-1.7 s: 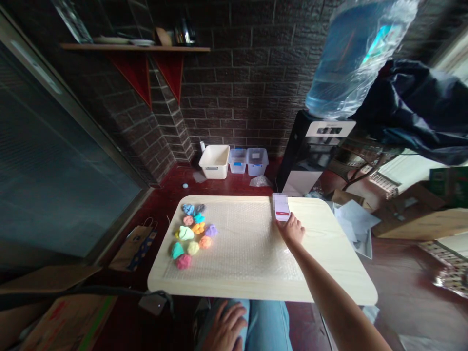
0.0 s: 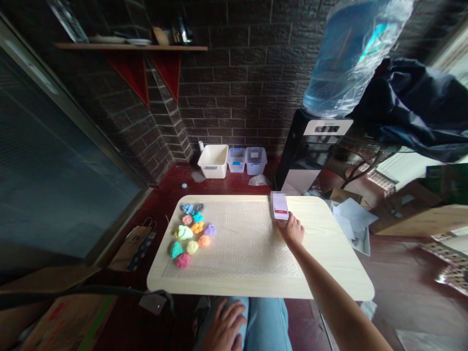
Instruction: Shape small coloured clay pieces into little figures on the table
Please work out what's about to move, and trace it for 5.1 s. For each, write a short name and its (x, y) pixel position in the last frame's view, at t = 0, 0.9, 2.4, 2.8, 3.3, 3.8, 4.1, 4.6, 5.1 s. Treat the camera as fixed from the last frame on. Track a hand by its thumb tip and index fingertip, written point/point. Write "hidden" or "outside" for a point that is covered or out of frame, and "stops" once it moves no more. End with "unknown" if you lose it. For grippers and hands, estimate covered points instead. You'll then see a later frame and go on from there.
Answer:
left hand: (236, 336)/(246, 326) (236, 337)/(247, 326) (235, 346)/(245, 332) (222, 311)/(231, 302) (211, 241)/(211, 228) (214, 234)/(211, 228) unknown
right hand: (279, 220)/(290, 213) (279, 221)/(289, 213) (261, 302)/(270, 281) (258, 319)/(267, 297) (252, 303)/(260, 284) (249, 299)/(257, 279) (251, 296)/(259, 275) (240, 282)/(243, 263) (194, 257)/(197, 236)

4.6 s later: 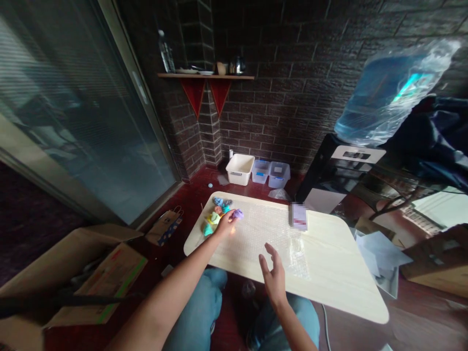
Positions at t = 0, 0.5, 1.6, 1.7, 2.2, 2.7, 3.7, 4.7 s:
large purple clay lump: (237, 214) (242, 216) (264, 249) (260, 248) (253, 246) (259, 228) (276, 229) (265, 221)
left hand: (239, 216)/(238, 211) (238, 221)/(244, 212) (265, 233)/(270, 247) (260, 232)/(266, 245) (259, 231)/(263, 239) (265, 210)/(261, 224) (272, 226)/(271, 221) (267, 224)/(266, 215)
right hand: (262, 256)/(265, 246) (240, 221)/(240, 212) (275, 254)/(271, 238) (268, 251)/(265, 242) (259, 241)/(257, 236) (272, 223)/(267, 220) (280, 216)/(274, 224) (269, 221)/(268, 216)

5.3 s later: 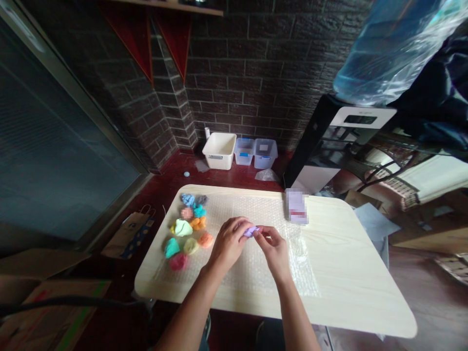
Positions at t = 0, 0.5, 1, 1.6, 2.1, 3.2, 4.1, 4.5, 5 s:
large purple clay lump: (250, 232) (251, 233) (250, 234) (249, 233) (248, 232) (249, 236) (230, 227) (226, 225) (226, 225)
small purple clay piece: hidden hidden hidden hidden hidden (257, 229) (268, 224) (265, 225) (238, 232)
left hand: (246, 234)/(254, 227) (247, 235)/(254, 228) (251, 238)/(256, 229) (252, 239)/(255, 228) (251, 238)/(253, 227) (252, 234)/(252, 230) (229, 232)/(232, 226) (238, 221)/(238, 211) (235, 212)/(251, 213)
right hand: (256, 231)/(256, 232) (257, 231)/(258, 233) (258, 231)/(256, 233) (259, 231)/(256, 231) (257, 230)/(255, 231) (259, 230)/(257, 230) (269, 226)/(267, 226) (265, 226)/(263, 224) (244, 237)/(238, 226)

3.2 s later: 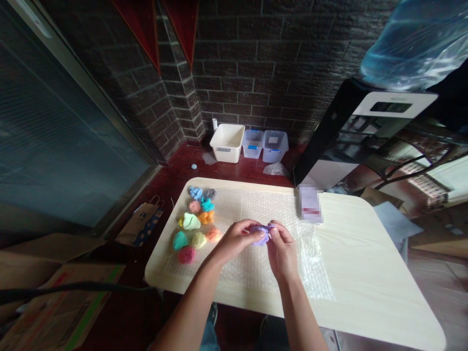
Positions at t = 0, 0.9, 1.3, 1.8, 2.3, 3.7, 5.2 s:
large purple clay lump: (260, 235) (239, 223) (235, 221) stops
small purple clay piece: (270, 228) (282, 224) (279, 224) (249, 230) hidden hidden hidden
left hand: (264, 234)/(264, 229) (239, 228)/(242, 222) (248, 218)/(249, 207) (246, 209)/(263, 211) (240, 207)/(261, 203) (296, 323)/(364, 273) unknown
right hand: (273, 229)/(269, 229) (284, 225)/(282, 225) (279, 226)/(277, 223) (255, 236)/(249, 224) (244, 248)/(245, 221) outside/(286, 274) outside/(124, 281)

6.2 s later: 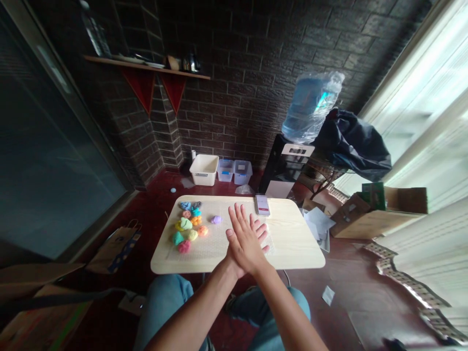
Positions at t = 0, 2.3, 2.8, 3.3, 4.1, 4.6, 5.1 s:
right hand: (228, 233)/(231, 210) (227, 243)/(228, 218) (220, 241)/(222, 215) (215, 258)/(219, 226) unknown

